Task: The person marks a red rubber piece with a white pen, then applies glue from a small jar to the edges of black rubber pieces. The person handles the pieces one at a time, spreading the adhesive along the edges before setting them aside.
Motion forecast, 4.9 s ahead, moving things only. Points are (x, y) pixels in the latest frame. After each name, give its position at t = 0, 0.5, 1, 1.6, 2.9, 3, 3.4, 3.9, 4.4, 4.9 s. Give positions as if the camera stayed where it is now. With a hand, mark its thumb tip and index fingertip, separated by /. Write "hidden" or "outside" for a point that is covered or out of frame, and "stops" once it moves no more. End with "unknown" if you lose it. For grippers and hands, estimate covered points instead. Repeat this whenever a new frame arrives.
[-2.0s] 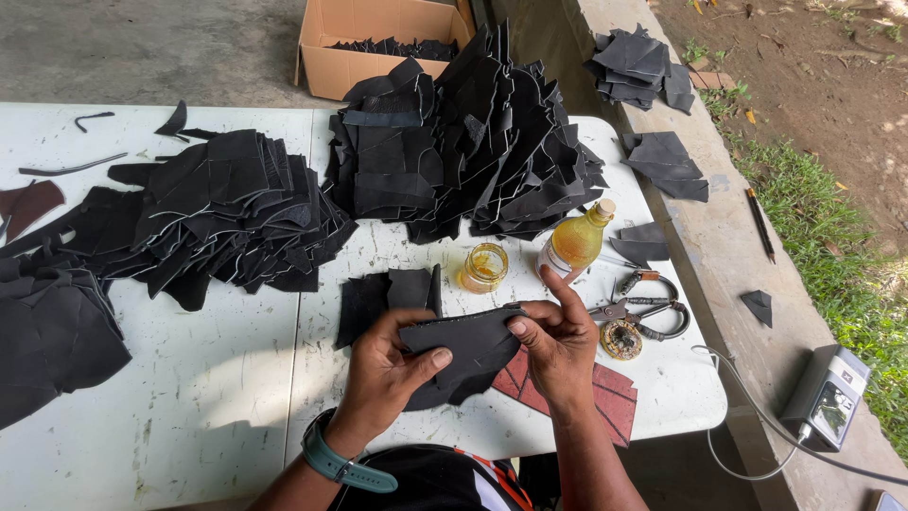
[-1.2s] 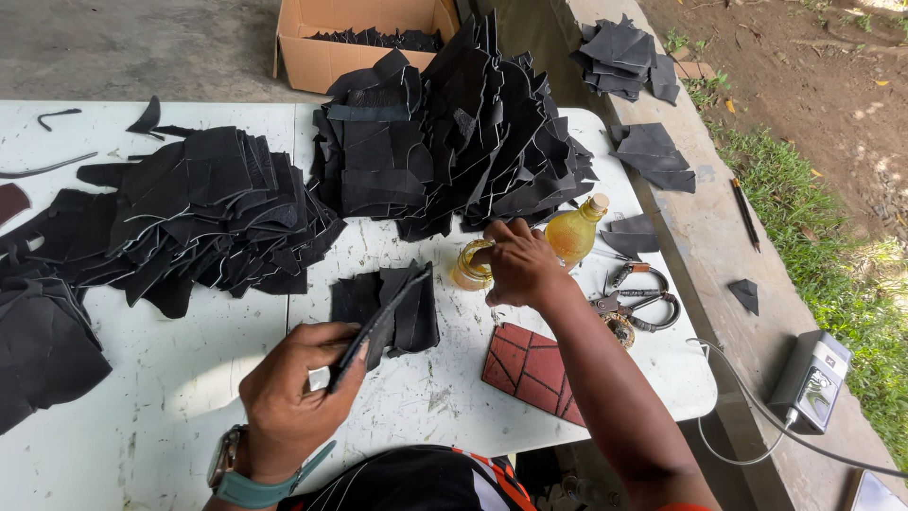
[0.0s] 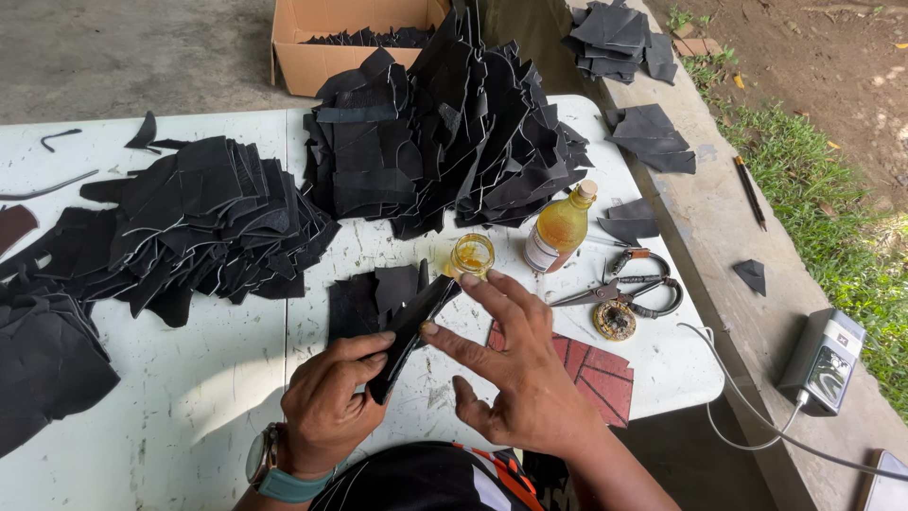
stack of black rubber pieces: (411, 331) (409, 335) (402, 329) (387, 329) (407, 323) (405, 325) (384, 328) (386, 326) (382, 325) (415, 320)
left hand: (390, 362)/(374, 367) (388, 362)/(368, 372) (384, 353)/(363, 355) (374, 351)/(355, 354) (381, 351)/(372, 349) (377, 353)/(372, 350) (368, 347)/(355, 341) (363, 350)/(358, 339) (357, 350)/(354, 330) (378, 351)/(378, 335)
right hand: (470, 381)/(437, 328) (484, 349)/(468, 292) (459, 357)/(449, 330) (500, 275)/(484, 263) (455, 394)/(406, 351) (451, 407)/(402, 371) (495, 288)/(480, 253) (498, 279)/(483, 268) (522, 282)/(481, 256) (451, 402)/(405, 366)

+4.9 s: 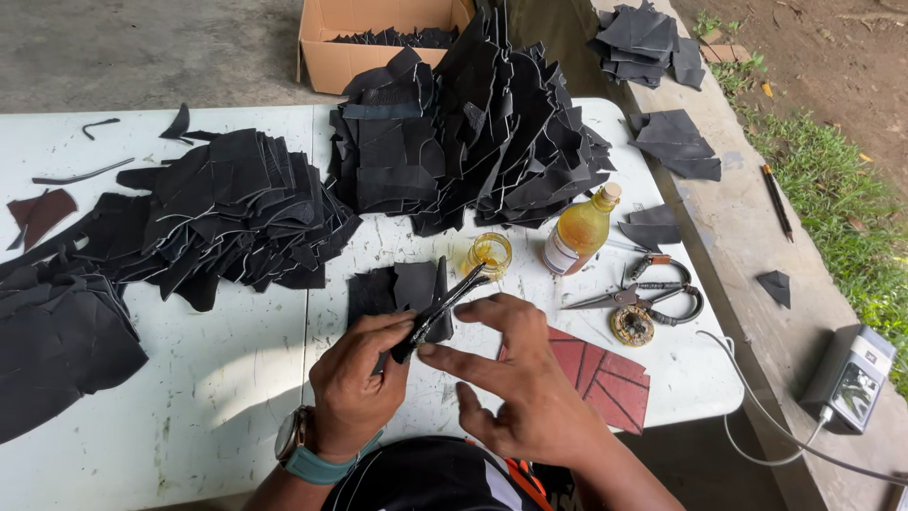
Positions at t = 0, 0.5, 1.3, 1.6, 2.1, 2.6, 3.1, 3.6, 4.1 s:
stack of black rubber pieces: (436, 312) (416, 317) (419, 317) (420, 311) (426, 318) (450, 326) (476, 332) (493, 328) (473, 345)
left hand: (399, 341)/(400, 325) (403, 342)/(399, 330) (393, 344)/(396, 339) (396, 344)/(395, 339) (404, 347)/(396, 342) (403, 358)/(394, 360) (406, 362)/(385, 365) (394, 346)/(379, 346) (397, 350)/(383, 352)
right hand: (469, 393)/(426, 354) (458, 393)/(417, 358) (471, 354)/(434, 312) (459, 370)/(419, 331) (459, 378)/(420, 339) (468, 369)/(427, 335) (489, 326)/(517, 232) (485, 313)/(528, 248) (494, 321)/(529, 281)

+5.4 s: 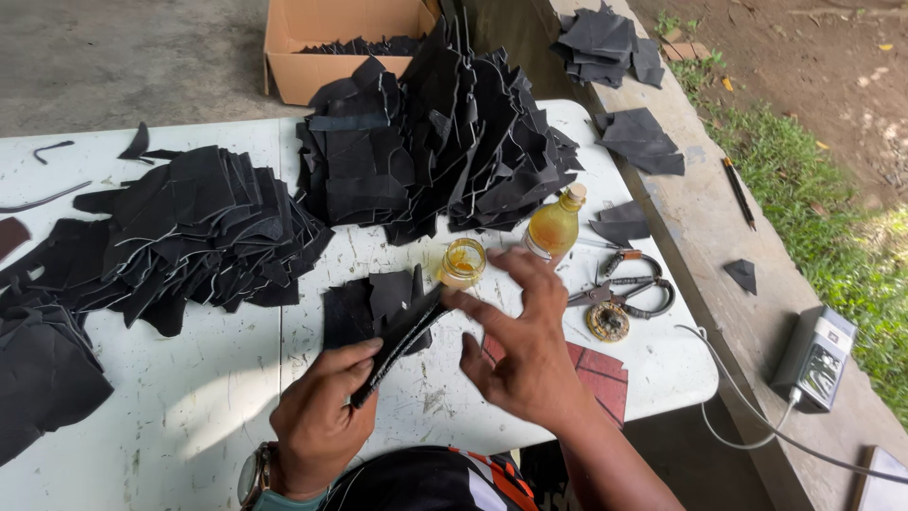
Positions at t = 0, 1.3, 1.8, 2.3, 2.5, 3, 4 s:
stack of black rubber pieces: (402, 341) (322, 331) (295, 335) stops
bunch of black rubber pieces: (177, 189) (177, 189) (177, 189) (177, 189) (193, 183) (150, 146) (427, 315)
left hand: (372, 356)/(360, 363) (346, 310)/(356, 292) (344, 294)/(330, 277) (233, 181)/(229, 178) (221, 189)/(215, 170) (146, 150)/(131, 147) (395, 329)/(386, 306)
right hand: (469, 336)/(448, 291) (428, 347)/(440, 266) (432, 350)/(435, 271) (436, 349)/(436, 274) (435, 346)/(435, 275) (439, 355)/(431, 281) (437, 324)/(487, 247)

